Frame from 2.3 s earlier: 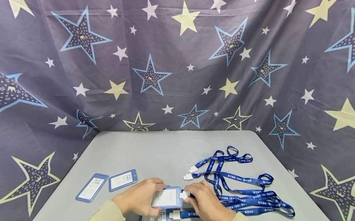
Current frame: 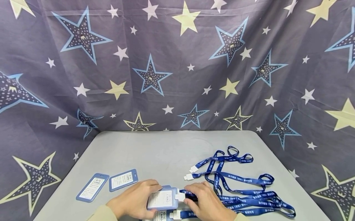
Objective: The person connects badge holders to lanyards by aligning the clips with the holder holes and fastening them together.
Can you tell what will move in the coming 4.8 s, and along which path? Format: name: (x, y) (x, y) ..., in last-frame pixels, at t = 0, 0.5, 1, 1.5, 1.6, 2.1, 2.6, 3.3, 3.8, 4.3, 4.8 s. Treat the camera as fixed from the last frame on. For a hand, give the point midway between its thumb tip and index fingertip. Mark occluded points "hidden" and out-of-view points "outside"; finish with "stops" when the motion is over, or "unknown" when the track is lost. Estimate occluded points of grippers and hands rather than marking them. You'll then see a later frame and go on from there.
blue badge holder: (163, 199) (156, 199) (149, 201) (143, 203) (143, 204) (137, 208) (130, 210) (126, 211) (123, 212) (120, 213) (118, 215)
blue lanyard with white clip: (216, 179) (216, 178) (215, 178) (213, 176) (213, 176) (211, 175) (208, 175) (204, 178) (202, 179) (200, 180) (198, 182)
left hand: (156, 198) (150, 199) (143, 200) (137, 202) (137, 202) (135, 208) (128, 211) (122, 212) (118, 213) stops
right hand: (180, 193) (182, 192) (183, 191) (186, 190) (187, 189) (191, 187) (192, 186) (195, 185) stops

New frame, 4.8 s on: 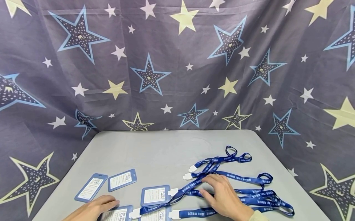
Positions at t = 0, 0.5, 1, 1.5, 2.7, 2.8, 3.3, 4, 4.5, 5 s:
left hand: (114, 214) (117, 209) (121, 206) (126, 198) (136, 192) (137, 192) (143, 192) (150, 195) (153, 196) (156, 197)
right hand: (196, 184) (198, 184) (199, 184) (197, 184) (195, 182) (194, 182) (193, 178) (189, 174) (184, 172) (184, 172)

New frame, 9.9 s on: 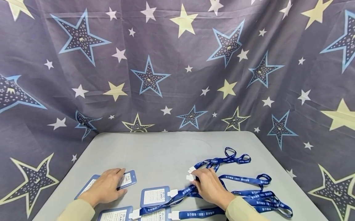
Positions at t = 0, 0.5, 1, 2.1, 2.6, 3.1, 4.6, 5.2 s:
blue badge holder: (125, 180) (125, 179) (124, 179) (129, 181) (134, 179) (139, 181) (150, 185) (153, 187)
left hand: (123, 179) (119, 179) (119, 180) (122, 183) (129, 180) (135, 181) (147, 186) (149, 188)

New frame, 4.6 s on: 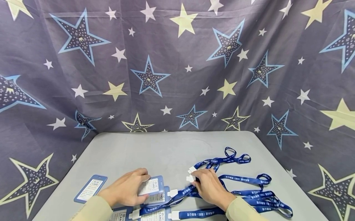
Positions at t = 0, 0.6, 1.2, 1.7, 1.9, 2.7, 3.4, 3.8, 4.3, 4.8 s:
blue badge holder: (150, 185) (153, 187) (155, 188) (157, 189) (158, 189) (162, 190) (164, 191) (165, 191) stops
left hand: (147, 186) (149, 188) (151, 189) (153, 190) (154, 190) (157, 191) (159, 193) (160, 192) stops
right hand: (187, 178) (186, 178) (185, 180) (184, 181) (184, 183) (183, 185) (182, 186) (182, 187) stops

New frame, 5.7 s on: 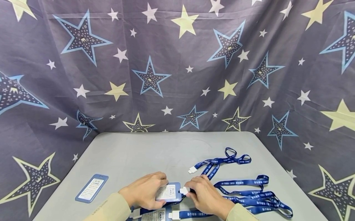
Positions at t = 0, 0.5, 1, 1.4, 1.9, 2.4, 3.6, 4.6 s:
left hand: (163, 193) (163, 193) (164, 194) (164, 194) (164, 194) (166, 192) (164, 192) (160, 184)
right hand: (181, 190) (181, 191) (182, 192) (182, 193) (182, 193) (183, 191) (180, 190) (186, 183)

